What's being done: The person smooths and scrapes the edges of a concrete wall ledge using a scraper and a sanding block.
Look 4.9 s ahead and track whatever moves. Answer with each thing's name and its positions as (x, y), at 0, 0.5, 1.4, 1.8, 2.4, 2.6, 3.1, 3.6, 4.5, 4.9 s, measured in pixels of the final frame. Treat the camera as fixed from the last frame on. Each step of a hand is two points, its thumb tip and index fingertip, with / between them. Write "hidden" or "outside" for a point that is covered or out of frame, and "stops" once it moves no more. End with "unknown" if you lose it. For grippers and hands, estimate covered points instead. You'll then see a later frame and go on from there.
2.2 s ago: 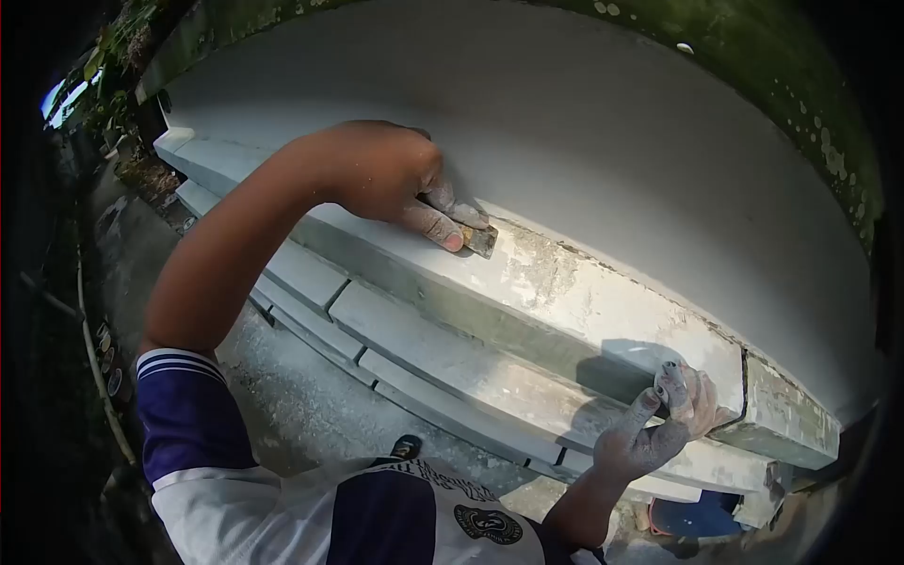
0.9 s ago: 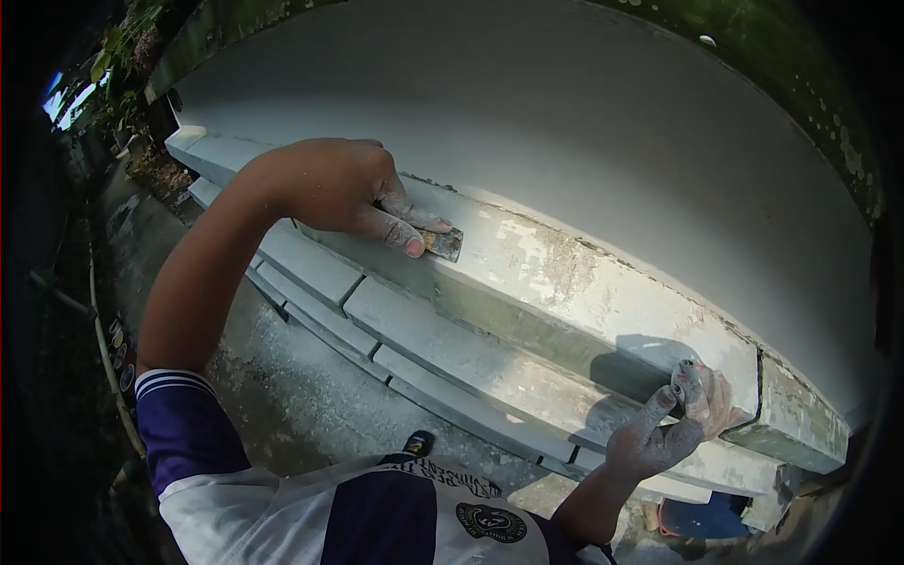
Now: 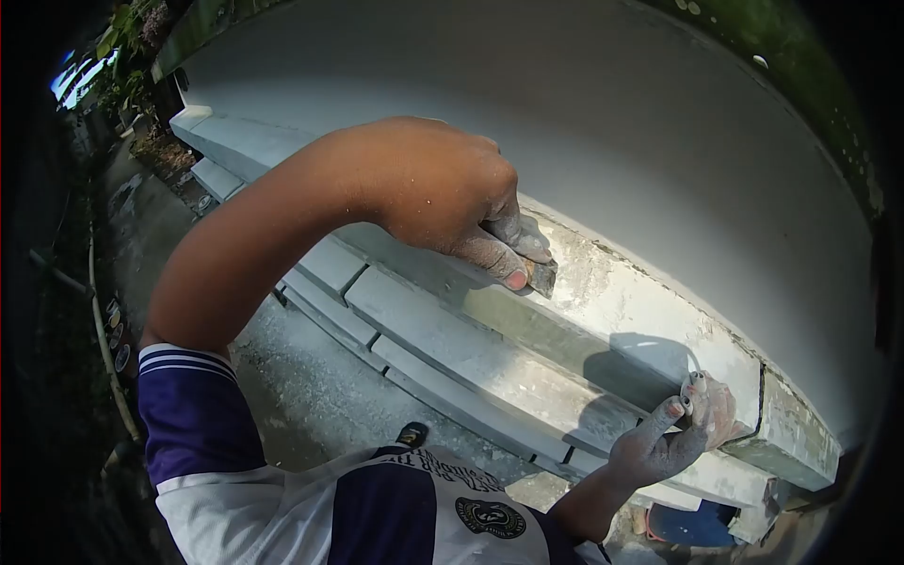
rusty metal scraper with black handle: (533, 271) (557, 268) (401, 320) (396, 316) (404, 312) (410, 312) (412, 305) (400, 317) stops
folded white sandpaper: (692, 395) (691, 396) (701, 402) (655, 387) (594, 411) (570, 388) (458, 227) (475, 226) (382, 181) (397, 170)
left hand: (508, 287)/(474, 234) (532, 289)/(486, 236) (381, 345)/(412, 294) (383, 331)/(403, 308) (392, 320)/(419, 299) (397, 319)/(423, 300) (401, 317)/(417, 293) (388, 320)/(405, 310) stops
right hand: (677, 409)/(687, 387) (683, 404)/(682, 392) (689, 414)/(698, 397) (634, 397)/(658, 379) (580, 427)/(604, 421) (564, 409)/(586, 397) (471, 262)/(467, 237) (452, 265)/(471, 233) (348, 220)/(392, 182) (375, 185)/(417, 175)

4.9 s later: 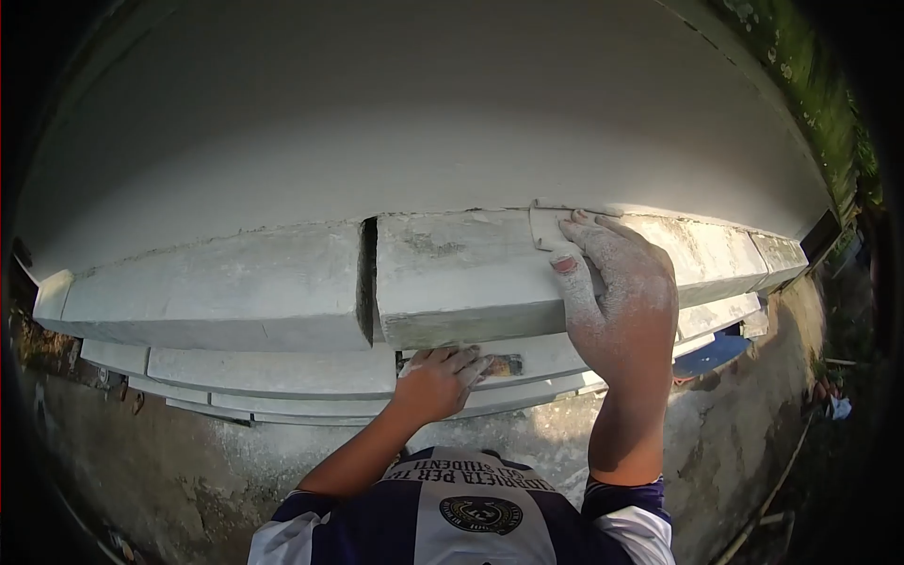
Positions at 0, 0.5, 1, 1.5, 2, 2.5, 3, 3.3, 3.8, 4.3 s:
folded white sandpaper: (558, 229) (429, 228) (487, 237) (670, 249) (663, 259) (514, 269) (458, 284) (690, 261) (533, 237) (628, 252)
right hand: (552, 258)/(582, 227) (430, 272)/(447, 248) (458, 266)/(506, 248) (650, 255)/(671, 266) (643, 271)/(669, 275) (466, 328)/(525, 284) (415, 366)/(467, 324) (678, 265)/(688, 285) (506, 267)/(555, 250) (528, 240)/(559, 254)

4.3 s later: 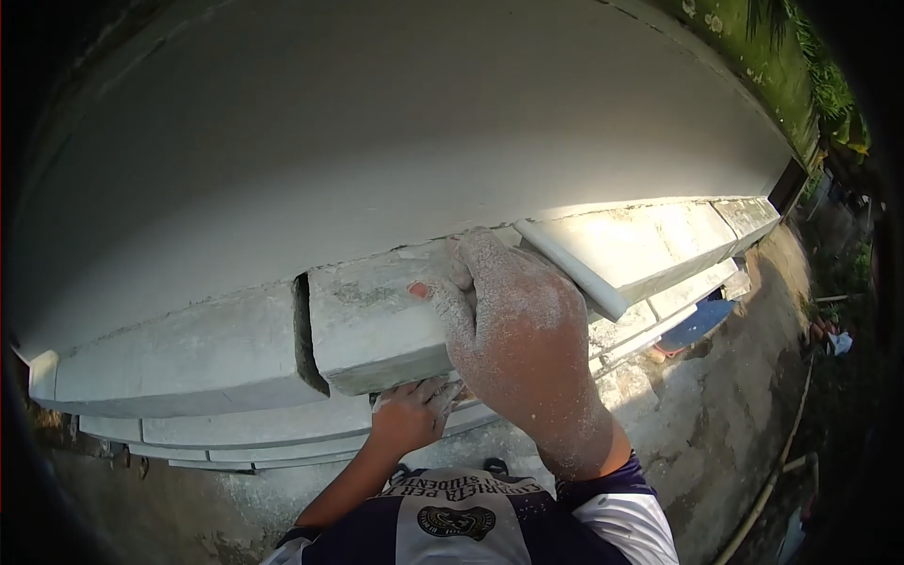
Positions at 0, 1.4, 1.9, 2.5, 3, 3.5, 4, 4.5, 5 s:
folded white sandpaper: (562, 266) (565, 235) (443, 292) (435, 263) (371, 287) (543, 237) (643, 243) (546, 272) (430, 340)
right hand: (452, 273)/(487, 281) (585, 251)/(584, 224) (494, 296)/(479, 271) (471, 283)/(460, 256) (414, 298)/(394, 281) (558, 240)/(559, 224) (651, 248)/(655, 237) (570, 282)/(568, 261) (487, 361)/(469, 331)

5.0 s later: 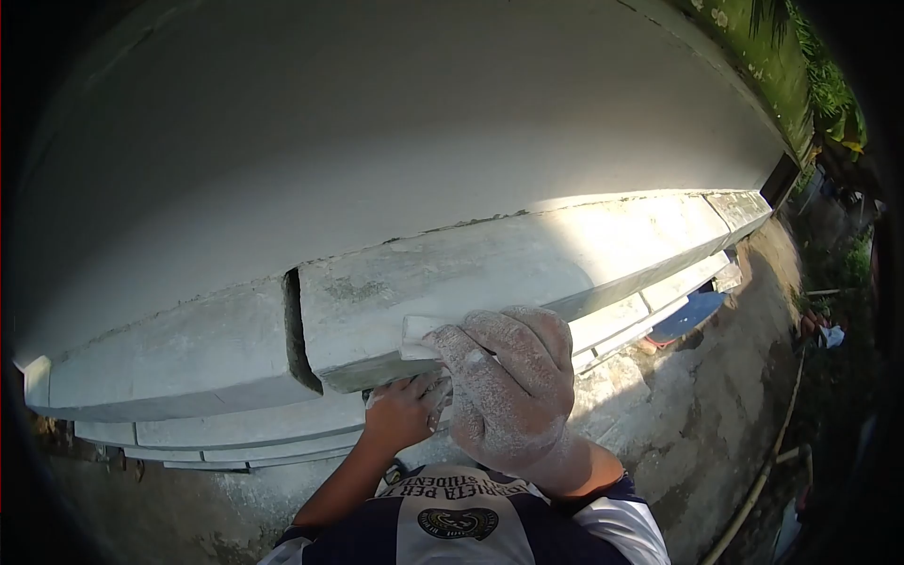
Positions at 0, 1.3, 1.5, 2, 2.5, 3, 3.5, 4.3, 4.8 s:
folded white sandpaper: (424, 336) (325, 318) (516, 225) (313, 311) (314, 285) (634, 225) (421, 251) (453, 254) (340, 262)
right hand: (483, 357)/(464, 326) (381, 324)/(361, 303) (540, 227)/(537, 207) (353, 305)/(337, 281) (338, 293)/(333, 269) (634, 228)/(645, 221) (450, 255)/(458, 237) (475, 259)/(481, 235) (369, 268)/(374, 242)

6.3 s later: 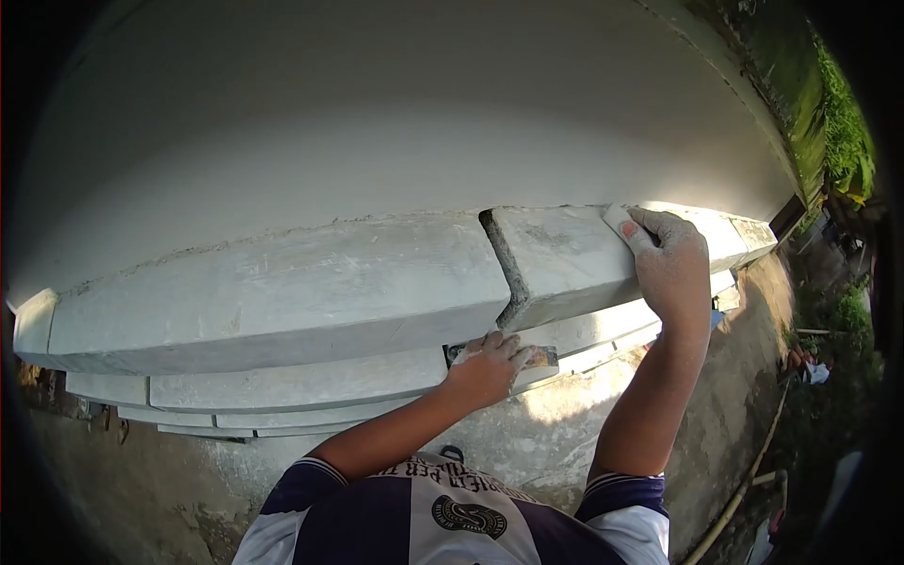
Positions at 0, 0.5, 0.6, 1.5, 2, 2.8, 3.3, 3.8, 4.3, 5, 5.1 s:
rusty metal scraper with black handle: (528, 357) (529, 356) (528, 357) (460, 355) (530, 357) (535, 398) (458, 296) (359, 278) stops
folded white sandpaper: (617, 220) (594, 239) (643, 246) (465, 239) (538, 222) (597, 238) (551, 240) (537, 231) (546, 273) (528, 299) (612, 280)
left hand: (511, 374)/(527, 347) (509, 375)/(525, 346) (513, 374)/(527, 347) (513, 375)/(526, 351) (508, 375)/(524, 349) (498, 415)/(535, 388) (407, 318)/(474, 287) (327, 304)/(355, 260) (312, 308)/(346, 261) (326, 308)/(346, 260) (324, 309)/(343, 258)
right hand: (630, 224)/(631, 214) (610, 248)/(616, 234) (653, 255)/(656, 244) (506, 249)/(504, 227) (562, 231)/(560, 213) (615, 243)/(612, 229) (576, 248)/(571, 224) (563, 238)/(555, 222) (563, 282)/(561, 257) (538, 318)/(544, 288) (608, 296)/(619, 273)

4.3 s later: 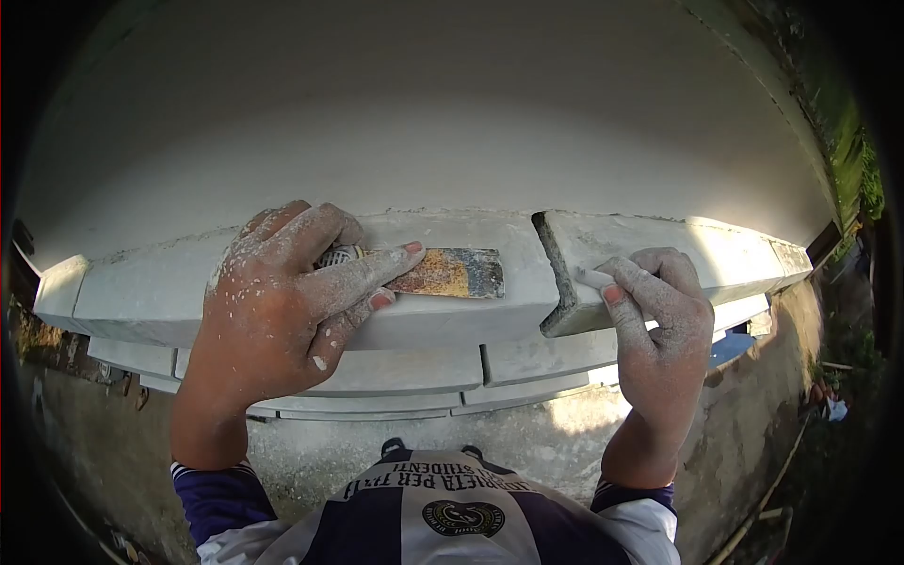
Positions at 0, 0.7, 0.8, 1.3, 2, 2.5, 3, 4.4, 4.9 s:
rusty metal scraper with black handle: (410, 271) (413, 272) (410, 271) (404, 274) (407, 273) (468, 342) (479, 411) (507, 439) (474, 463)
folded white sandpaper: (596, 280) (577, 305) (658, 293) (657, 286) (631, 286) (619, 311) (519, 405) (478, 455) (405, 463)
left hand: (361, 294)/(401, 250) (376, 295)/(401, 249) (374, 296)/(398, 246) (373, 298)/(403, 250) (380, 302)/(388, 240) (448, 357)/(442, 289) (476, 422)/(465, 420) (489, 464)/(489, 445) (410, 477)/(405, 459)
right hand: (612, 290)/(612, 265) (584, 324)/(593, 295) (652, 308)/(664, 286) (649, 300)/(660, 279) (620, 299)/(637, 278) (607, 323)/(624, 303) (521, 407)/(525, 398) (504, 437)/(493, 436) (473, 457)/(481, 439)

